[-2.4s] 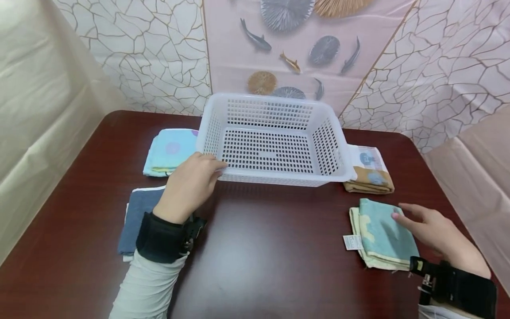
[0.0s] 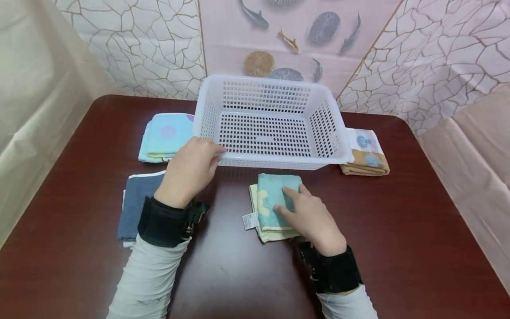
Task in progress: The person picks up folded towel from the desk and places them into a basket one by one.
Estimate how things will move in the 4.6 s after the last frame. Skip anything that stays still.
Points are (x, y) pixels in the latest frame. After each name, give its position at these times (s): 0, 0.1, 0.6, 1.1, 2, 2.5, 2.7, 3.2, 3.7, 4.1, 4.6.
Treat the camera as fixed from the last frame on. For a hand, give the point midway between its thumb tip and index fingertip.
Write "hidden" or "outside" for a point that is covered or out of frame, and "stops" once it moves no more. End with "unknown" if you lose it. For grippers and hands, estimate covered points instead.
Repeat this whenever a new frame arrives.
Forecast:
mint green and yellow towel: (279, 207) (278, 207) (282, 206) (282, 206) (281, 206) (276, 204) (276, 205) (271, 209) (279, 207) (287, 203) (292, 184)
left hand: (228, 155) (228, 156) (237, 167) (245, 203) (268, 208) (261, 196) (263, 196) (263, 201) (266, 200) (271, 194) (275, 174)
right hand: (286, 195) (284, 196) (312, 178) (318, 188) (290, 197) (288, 197) (288, 197) (282, 201) (290, 199) (298, 195) (307, 178)

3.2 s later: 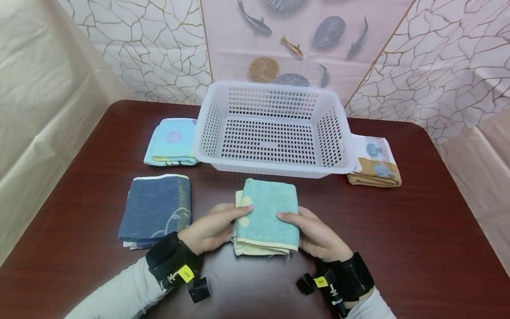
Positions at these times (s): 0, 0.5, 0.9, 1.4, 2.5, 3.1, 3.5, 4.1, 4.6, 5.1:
mint green and yellow towel: (268, 217) (273, 215) (278, 213) (279, 194) (284, 97) (278, 87) (277, 104) (273, 137) stops
left hand: (261, 208) (261, 208) (263, 202) (265, 182) (268, 93) (268, 85) (268, 97) (273, 119) (273, 113) (262, 141)
right hand: (280, 209) (286, 207) (293, 204) (300, 188) (301, 101) (293, 90) (290, 106) (293, 129) (299, 120) (320, 116)

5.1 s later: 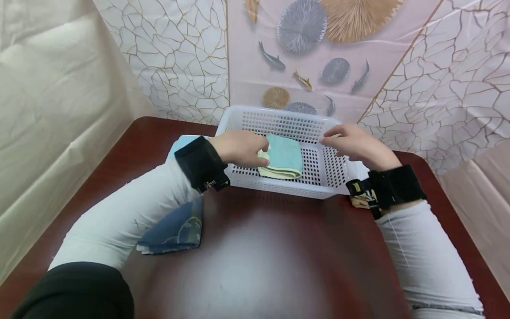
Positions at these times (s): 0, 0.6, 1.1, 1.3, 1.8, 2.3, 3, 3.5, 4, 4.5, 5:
white and brown towel: (359, 178) (359, 178) (359, 178) (359, 178) (359, 178) (375, 177) (370, 193) (360, 218) (341, 241) (316, 245) (288, 242)
left hand: (273, 158) (248, 177) (243, 177) stops
right hand: (325, 139) (350, 186) (374, 176) (383, 166) (390, 151) (377, 163) (373, 181) (362, 200) (344, 221) (321, 223) (296, 221)

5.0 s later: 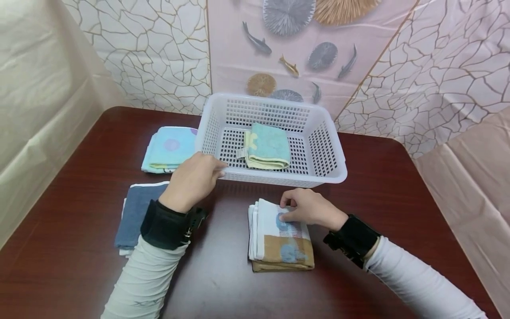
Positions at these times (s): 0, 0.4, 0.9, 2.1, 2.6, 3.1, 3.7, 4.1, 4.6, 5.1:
white and brown towel: (280, 236) (281, 236) (281, 236) (283, 230) (281, 232) (296, 207) (301, 119) (291, 101) (275, 126) (268, 141)
left hand: (231, 170) (242, 173) (243, 212) (275, 223) (273, 225) (285, 196) (290, 111) (282, 94) (271, 113) (242, 96)
right hand: (287, 213) (298, 204) (337, 215) (297, 223) (294, 227) (310, 204) (314, 124) (302, 102) (288, 126) (304, 120)

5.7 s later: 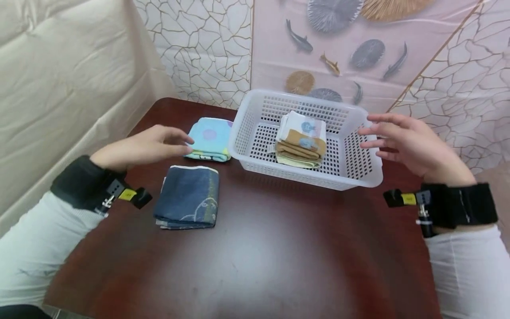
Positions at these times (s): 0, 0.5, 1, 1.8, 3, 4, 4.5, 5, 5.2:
dark blue towel: (188, 198) (188, 198) (188, 198) (205, 207) (289, 244) (289, 240) (289, 240) (293, 237) (294, 238)
left hand: (200, 148) (196, 171) (188, 184) (210, 193) (293, 226) (255, 202) (261, 220) (276, 225) (281, 226)
right hand: (372, 124) (363, 181) (356, 181) (356, 180) (360, 177) (357, 232) (329, 239) (306, 235) (307, 237)

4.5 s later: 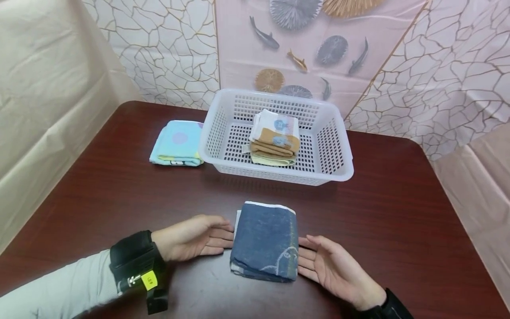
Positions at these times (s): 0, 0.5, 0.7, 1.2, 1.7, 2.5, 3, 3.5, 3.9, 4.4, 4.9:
dark blue towel: (265, 242) (270, 239) (271, 239) (268, 235) (274, 239) (313, 157) (324, 93) (302, 84) (290, 99) (283, 119) (280, 122)
left hand: (236, 225) (252, 228) (257, 229) (265, 228) (270, 227) (298, 146) (310, 81) (302, 73) (288, 96) (279, 108) (247, 89)
right hand: (304, 237) (283, 235) (283, 237) (285, 233) (295, 238) (343, 172) (348, 108) (323, 88) (310, 103) (309, 118) (333, 125)

